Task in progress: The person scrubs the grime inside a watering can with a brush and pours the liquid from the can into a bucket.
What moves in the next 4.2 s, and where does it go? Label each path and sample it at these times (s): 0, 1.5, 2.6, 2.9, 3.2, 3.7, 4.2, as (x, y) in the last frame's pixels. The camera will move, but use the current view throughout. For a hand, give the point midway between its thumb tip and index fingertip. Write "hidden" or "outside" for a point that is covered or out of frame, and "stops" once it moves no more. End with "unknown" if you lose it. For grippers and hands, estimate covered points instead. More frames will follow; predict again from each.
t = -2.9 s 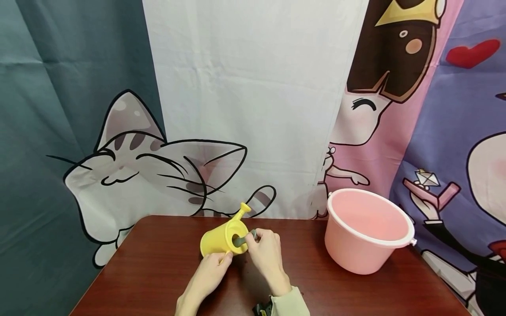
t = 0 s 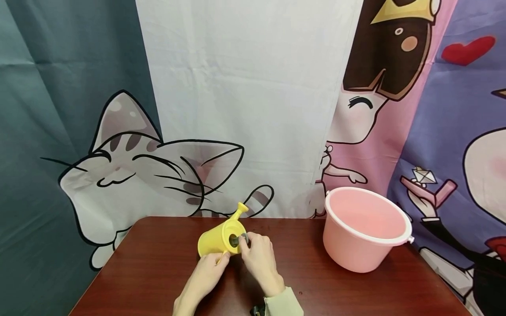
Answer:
green fork-shaped brush: (236, 241) (236, 239) (236, 238) (237, 238) (238, 238) (242, 236) (247, 235)
right hand: (241, 244) (243, 242) (243, 242) (245, 242) (245, 241) (256, 237) (261, 237)

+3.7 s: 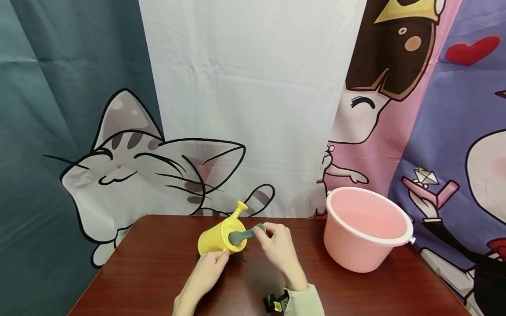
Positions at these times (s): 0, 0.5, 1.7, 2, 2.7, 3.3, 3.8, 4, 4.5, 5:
green fork-shaped brush: (244, 235) (248, 235) (250, 235) (251, 235) (256, 233) (274, 221) (289, 226) (285, 231) (281, 240) (279, 242)
right hand: (257, 236) (262, 236) (268, 238) (269, 239) (276, 236) (285, 227) (292, 232) (291, 237) (286, 252) (284, 258)

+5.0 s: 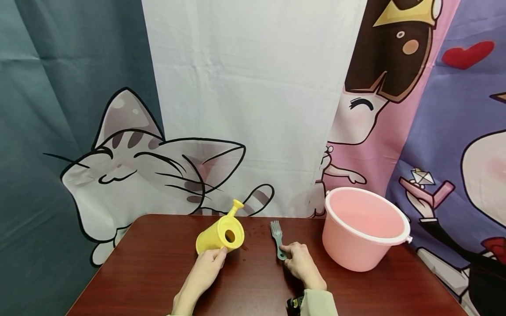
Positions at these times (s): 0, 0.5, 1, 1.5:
right hand: (283, 258) (283, 258) (294, 237) (333, 221)

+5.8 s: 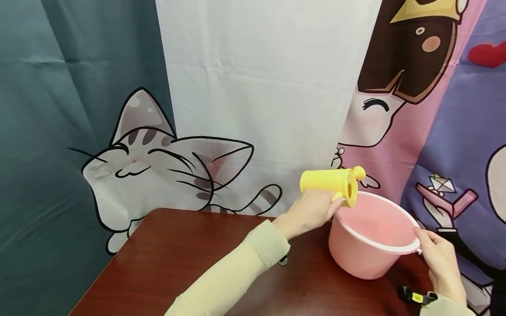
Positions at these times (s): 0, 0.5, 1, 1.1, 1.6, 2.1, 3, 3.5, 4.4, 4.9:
yellow watering can: (327, 183) (346, 181) (351, 183) (352, 183) (355, 183) (358, 185) (367, 188) (377, 194) (386, 200) (385, 201)
left hand: (337, 206) (353, 209) (353, 211) (352, 211) (353, 211) (356, 211) (357, 208) (349, 191) (359, 212) (358, 211)

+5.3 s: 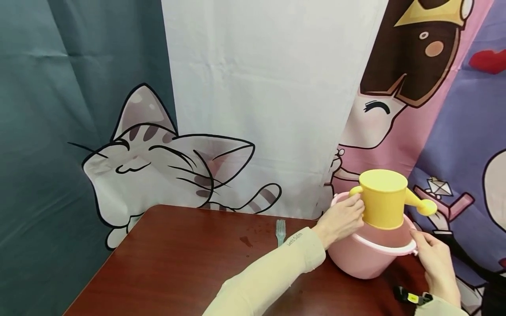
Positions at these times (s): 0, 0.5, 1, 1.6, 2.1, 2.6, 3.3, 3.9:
yellow watering can: (383, 199) (385, 198) (383, 193) (376, 191) (369, 189) (357, 187) (333, 192) (281, 215)
left hand: (358, 211) (353, 203) (355, 205) (353, 204) (353, 210) (353, 216) (338, 215) (282, 230)

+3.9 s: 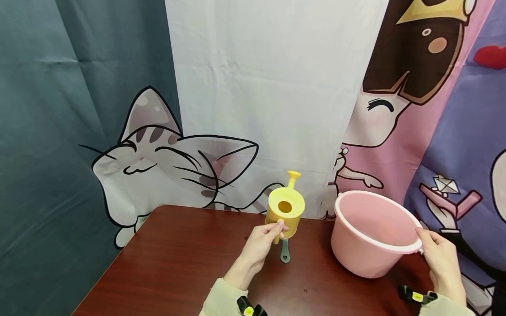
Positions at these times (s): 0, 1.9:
yellow watering can: (285, 213) (200, 233)
left hand: (285, 228) (200, 242)

